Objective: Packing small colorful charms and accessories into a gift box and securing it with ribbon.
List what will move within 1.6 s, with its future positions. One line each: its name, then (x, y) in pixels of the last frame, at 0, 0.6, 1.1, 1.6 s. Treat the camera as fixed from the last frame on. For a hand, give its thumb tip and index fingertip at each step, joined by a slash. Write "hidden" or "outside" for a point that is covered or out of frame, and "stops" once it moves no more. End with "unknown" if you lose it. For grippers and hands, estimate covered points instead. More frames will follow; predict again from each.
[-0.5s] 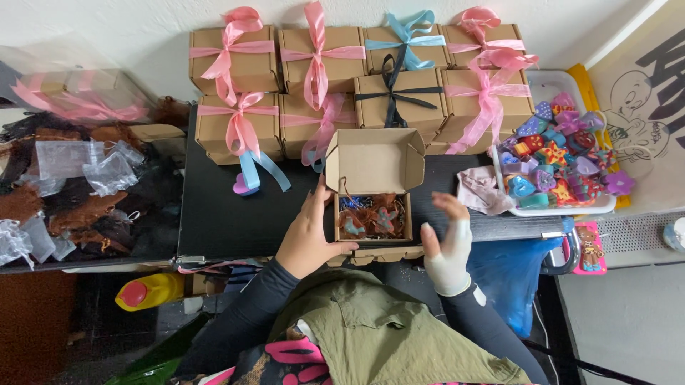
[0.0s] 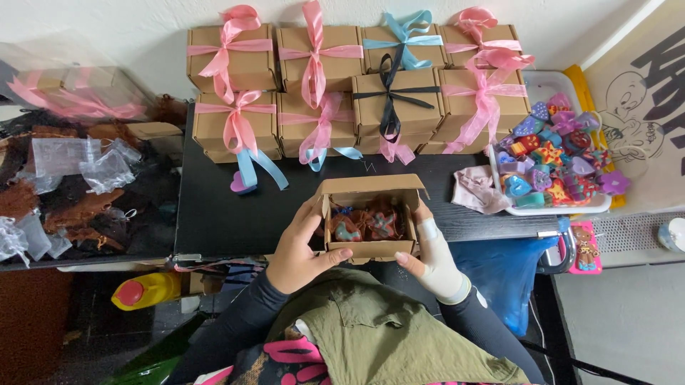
small brown cardboard gift box: (370, 221) (362, 235) (381, 238) (389, 252)
left hand: (352, 254)/(332, 197) (337, 239)/(333, 210) (360, 258)/(346, 206) (366, 267)/(350, 203)
right hand: (394, 257)/(408, 191) (387, 260)/(398, 208) (404, 249)/(437, 199) (409, 273)/(449, 201)

